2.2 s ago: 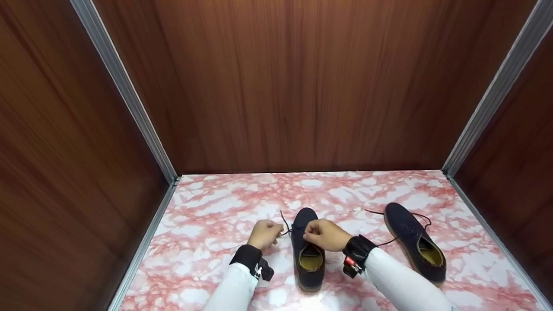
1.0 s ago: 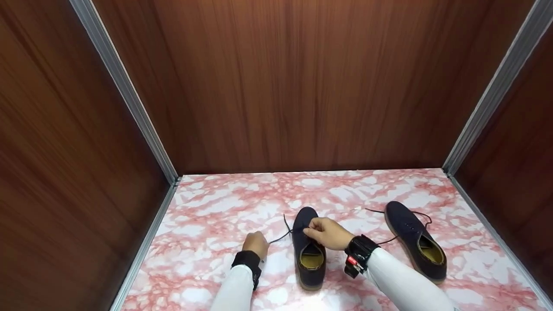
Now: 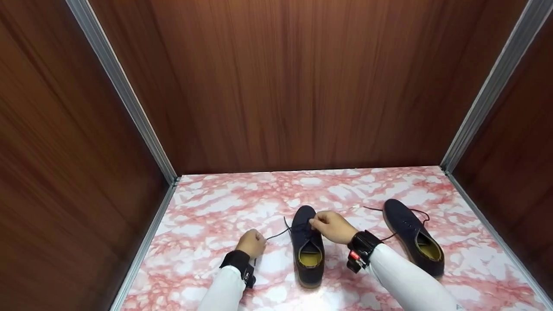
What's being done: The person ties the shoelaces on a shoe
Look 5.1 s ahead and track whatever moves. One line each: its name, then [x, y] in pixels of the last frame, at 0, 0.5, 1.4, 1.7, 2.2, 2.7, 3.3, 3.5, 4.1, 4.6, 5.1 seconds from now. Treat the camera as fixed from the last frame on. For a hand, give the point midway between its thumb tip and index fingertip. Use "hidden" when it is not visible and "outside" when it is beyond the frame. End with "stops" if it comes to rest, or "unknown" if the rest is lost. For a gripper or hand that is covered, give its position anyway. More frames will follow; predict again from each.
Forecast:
left hand: [268, 240] [277, 236] [301, 234] [311, 236] [308, 237] [305, 228] [315, 231] [314, 232] [305, 231] [302, 227] [298, 227]
right hand: [316, 223] [317, 222] [320, 221] [321, 221] [320, 221] [321, 221] [318, 220] [317, 220] [321, 228] [316, 242] [327, 235]

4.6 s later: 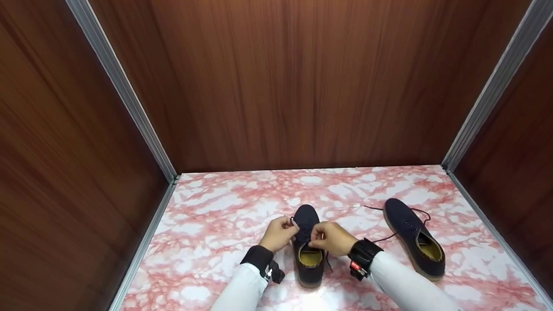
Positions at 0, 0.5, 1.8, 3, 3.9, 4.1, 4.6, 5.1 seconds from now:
left hand: [302, 226] [298, 226] [309, 235] [308, 235] [309, 234] [309, 234] [304, 228] [310, 230]
right hand: [316, 241] [327, 234] [323, 229] [320, 228] stops

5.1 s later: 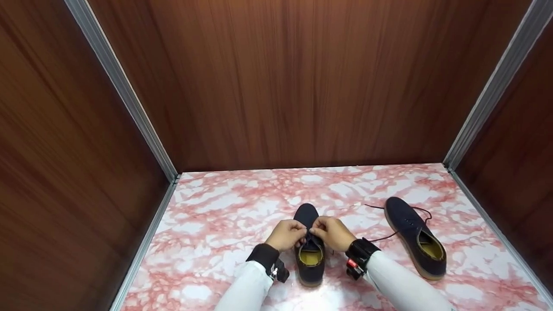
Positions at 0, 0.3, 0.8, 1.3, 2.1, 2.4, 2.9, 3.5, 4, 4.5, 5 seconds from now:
left hand: [311, 229] [310, 230] [309, 228] [308, 228] [302, 226] [295, 226] [286, 232] [299, 229] [295, 232] [303, 220] [301, 211]
right hand: [316, 228] [318, 227] [321, 231] [313, 242] [326, 229] [333, 225] [342, 230] [334, 229] [342, 226] [331, 215] [328, 211]

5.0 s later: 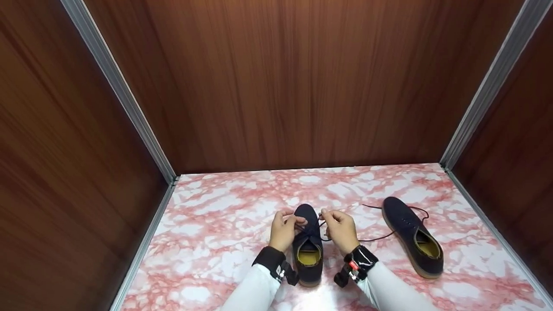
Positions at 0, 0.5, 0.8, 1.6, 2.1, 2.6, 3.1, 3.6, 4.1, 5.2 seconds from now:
navy lace-up shoe with yellow lining: [308, 244] [308, 245] [308, 245] [309, 245] [308, 245] [306, 245] [307, 245] [306, 245] [306, 244] [294, 229]
left hand: [299, 211] [298, 207] [302, 208] [307, 220] [302, 215] [295, 215] [289, 228] [297, 243] [301, 250] [292, 234]
right hand: [326, 211] [329, 211] [330, 213] [333, 222] [334, 219] [340, 222] [343, 236] [324, 251] [320, 255] [303, 239]

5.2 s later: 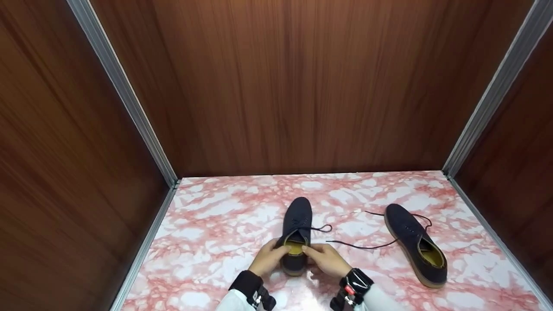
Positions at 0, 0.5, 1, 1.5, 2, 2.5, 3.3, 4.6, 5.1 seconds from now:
navy lace-up shoe with yellow lining: [296, 235] [276, 223] [263, 210] stops
navy lace-up shoe with yellow lining: [416, 244] [416, 244] [416, 244] [416, 244] [416, 244] [416, 244] [416, 244] [416, 246] [388, 241]
left hand: [294, 240] [273, 227] [263, 218] [265, 217] [261, 216] [262, 217] [276, 231] [295, 240] [297, 243]
right hand: [305, 245] [287, 227] [278, 221] [281, 223] [295, 224] [321, 216] [386, 217] [432, 232] [405, 229]

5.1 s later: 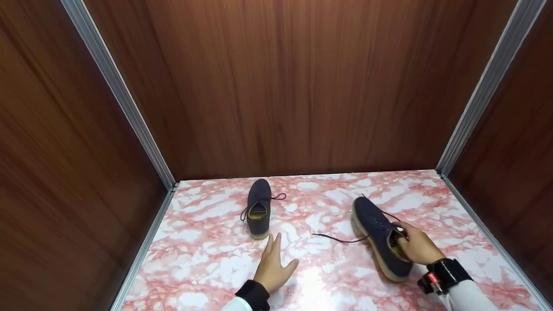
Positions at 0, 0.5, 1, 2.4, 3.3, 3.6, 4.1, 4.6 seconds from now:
navy lace-up shoe with yellow lining: [382, 238] [346, 244] [323, 247] [312, 245] stops
left hand: [292, 242] [302, 243] [312, 250] [281, 233] [284, 239] [286, 245] [292, 251] [293, 249]
right hand: [398, 227] [361, 231] [339, 234] [323, 239] [347, 232] [350, 235] [357, 236] [357, 240]

